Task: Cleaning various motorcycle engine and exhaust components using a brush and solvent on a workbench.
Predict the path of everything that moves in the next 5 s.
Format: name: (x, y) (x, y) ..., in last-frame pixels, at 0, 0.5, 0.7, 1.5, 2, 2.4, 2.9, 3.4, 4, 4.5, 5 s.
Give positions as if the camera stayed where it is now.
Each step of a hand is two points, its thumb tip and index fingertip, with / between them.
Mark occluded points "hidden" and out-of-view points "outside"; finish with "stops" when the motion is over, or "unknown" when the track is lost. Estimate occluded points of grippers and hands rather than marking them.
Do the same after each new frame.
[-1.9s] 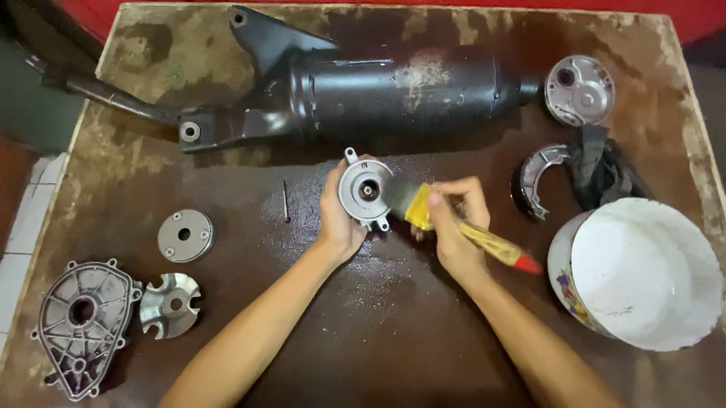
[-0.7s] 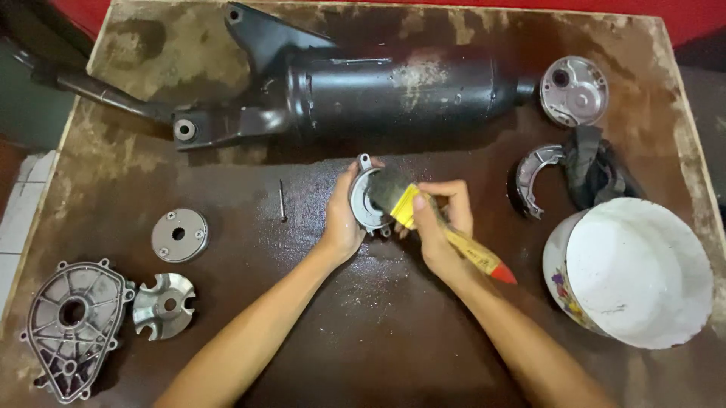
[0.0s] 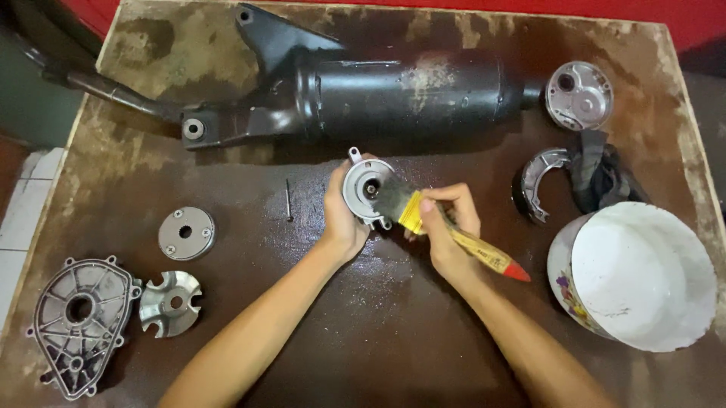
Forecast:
paintbrush with yellow ferrule and red-tipped handle: (415, 214) (407, 229) (415, 217) (406, 235) (404, 244) (424, 207) (414, 214) (414, 221) (422, 208) (422, 208) (415, 216)
round silver motor housing with mounting ears: (369, 189) (366, 194) (367, 191) (368, 200) (370, 199) (377, 199) (382, 203) (380, 205) (373, 193) stops
left hand: (343, 167)/(373, 164) (340, 166)/(371, 163) (340, 168)/(370, 163) (341, 167)/(373, 169) (342, 167)/(373, 167) (350, 168)/(381, 171) (360, 170)/(386, 175) (357, 166)/(384, 173) (344, 165)/(374, 167) (340, 166)/(370, 166) (340, 164)/(369, 164)
right hand: (417, 216)/(419, 212) (419, 220)/(421, 216) (421, 210)/(425, 211) (423, 213)/(426, 213) (422, 220)/(427, 217) (429, 210)/(432, 211) (425, 215)/(431, 210) (426, 209)/(431, 205) stops

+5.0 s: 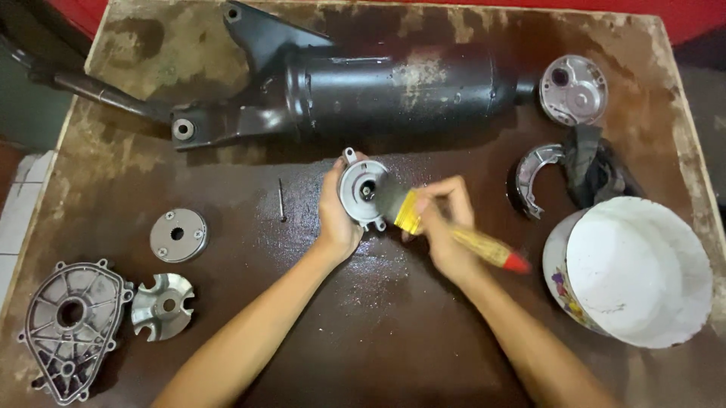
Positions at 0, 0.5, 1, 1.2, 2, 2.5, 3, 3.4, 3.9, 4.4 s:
paintbrush with yellow ferrule and red-tipped handle: (411, 213) (405, 228) (406, 232) (419, 208) (400, 236) (400, 235) (410, 220) (399, 239) (397, 238) (405, 231)
right hand: (420, 206)/(426, 201) (413, 213)/(412, 210) (415, 214)/(419, 212) (425, 206)/(428, 204) (414, 215)/(418, 214) (413, 215)/(417, 215) (414, 205)/(418, 204) (413, 214)/(419, 216) (411, 214)/(414, 211) (411, 211)/(415, 210)

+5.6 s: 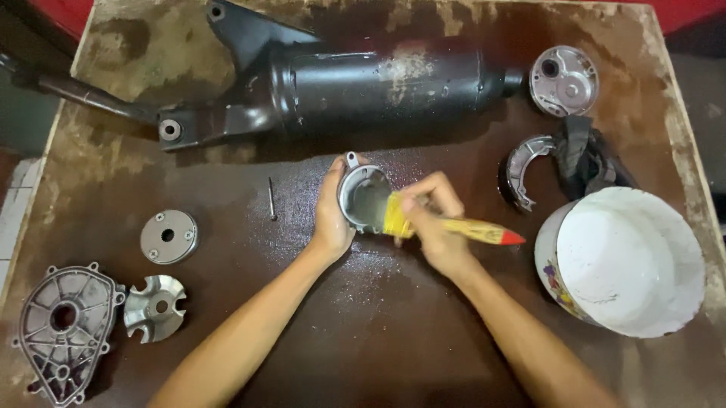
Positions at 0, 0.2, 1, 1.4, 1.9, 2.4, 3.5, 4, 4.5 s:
paintbrush with yellow ferrule and red-tipped handle: (398, 216) (387, 231) (408, 216) (400, 228) (404, 259) (631, 252) (398, 191) (399, 205) (408, 217)
left hand: (336, 163)/(364, 169) (335, 162)/(363, 168) (328, 163)/(357, 160) (326, 164)/(352, 157) (322, 163)/(354, 157) (326, 162)/(357, 162) (344, 171)/(383, 181) (340, 170)/(376, 171) (334, 168)/(368, 170)
right hand: (401, 201)/(407, 197) (402, 204)/(407, 201) (408, 203)/(411, 202) (412, 204)/(417, 202) (403, 237)/(408, 231) (616, 256)/(613, 244) (401, 182)/(404, 173) (401, 200)/(404, 192) (418, 209)/(422, 203)

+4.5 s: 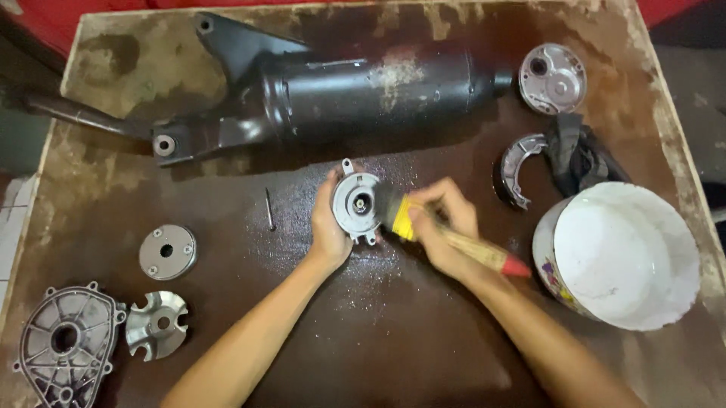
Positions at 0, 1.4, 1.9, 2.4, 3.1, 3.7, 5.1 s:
paintbrush with yellow ferrule and red-tipped handle: (405, 219) (397, 231) (392, 239) (396, 241) (394, 233) (392, 224) (401, 220)
round silver motor housing with mounting ears: (360, 203) (360, 202) (362, 202) (366, 189) (360, 187) (370, 186) (362, 181)
left hand: (330, 173)/(364, 173) (330, 170)/(359, 171) (335, 169)/(370, 172) (346, 173)/(361, 160) (348, 174)/(355, 156) (344, 167)/(355, 174) (330, 169)/(358, 148)
right hand: (415, 210)/(419, 204) (407, 222)/(413, 217) (400, 234)/(402, 226) (402, 231)/(404, 225) (403, 228)/(409, 219) (401, 223)/(407, 214) (412, 206)/(416, 204)

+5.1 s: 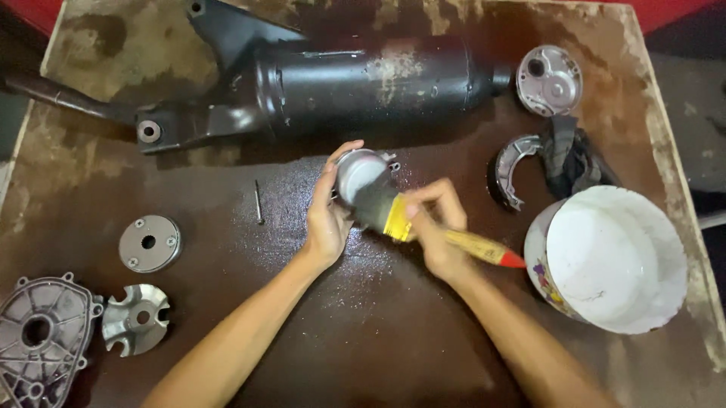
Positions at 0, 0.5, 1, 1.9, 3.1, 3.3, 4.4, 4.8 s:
paintbrush with yellow ferrule and red-tipped handle: (399, 219) (390, 232) (395, 230) (386, 243) (391, 238) (393, 232) (397, 230) (401, 215)
round silver motor housing with mounting ears: (362, 178) (361, 182) (360, 191) (358, 196) stops
left hand: (330, 165)/(358, 145) (326, 164)/(354, 144) (324, 166)/(355, 158) (316, 164)/(361, 165) (321, 163)/(366, 166) stops
right hand: (411, 205)/(415, 203) (394, 221)/(396, 218) (402, 217)/(406, 214) (387, 234)/(391, 230) (396, 228)/(399, 226) (399, 222)/(407, 222) (401, 214)/(400, 213) (411, 206)/(415, 201)

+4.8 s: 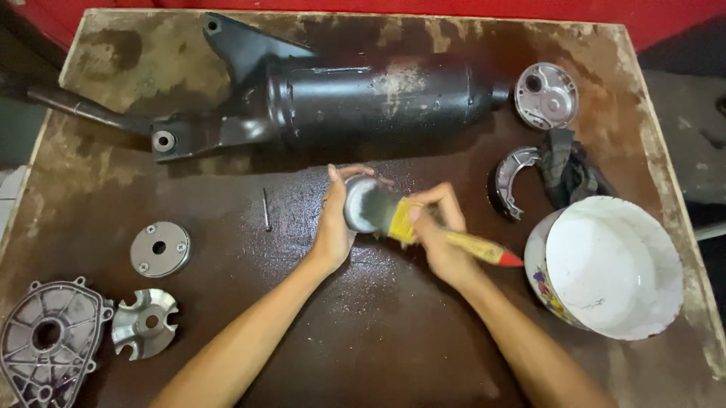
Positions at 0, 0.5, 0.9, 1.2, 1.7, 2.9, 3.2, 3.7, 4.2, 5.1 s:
paintbrush with yellow ferrule and red-tipped handle: (404, 221) (408, 220) (395, 241) (411, 211) (412, 209) (182, 211) (175, 217) (180, 258) (447, 204) (420, 199)
round silver motor housing with mounting ears: (365, 204) (370, 205) (376, 204) (375, 204) (370, 206) outside outside stops
shiny three-notched variator ramp plate: (145, 323) (145, 323) (145, 323) (145, 323) (145, 323) (145, 323) (145, 323) (167, 319) (289, 251) (389, 206)
left hand: (331, 172)/(370, 176) (333, 173)/(373, 176) (333, 172)/(373, 176) (332, 173)/(372, 175) (339, 174)/(375, 176) (183, 222)/(133, 167) (164, 267)/(133, 203) (212, 338)/(173, 276) (273, 228)/(313, 209) (367, 184)/(403, 174)
right hand: (413, 212)/(418, 207) (416, 207)/(420, 204) (400, 224)/(402, 223) (421, 199)/(424, 197) (423, 200)/(422, 193) (158, 198)/(176, 182) (152, 203)/(167, 187) (160, 259)/(174, 243) (435, 191)/(443, 179) (419, 182)/(423, 170)

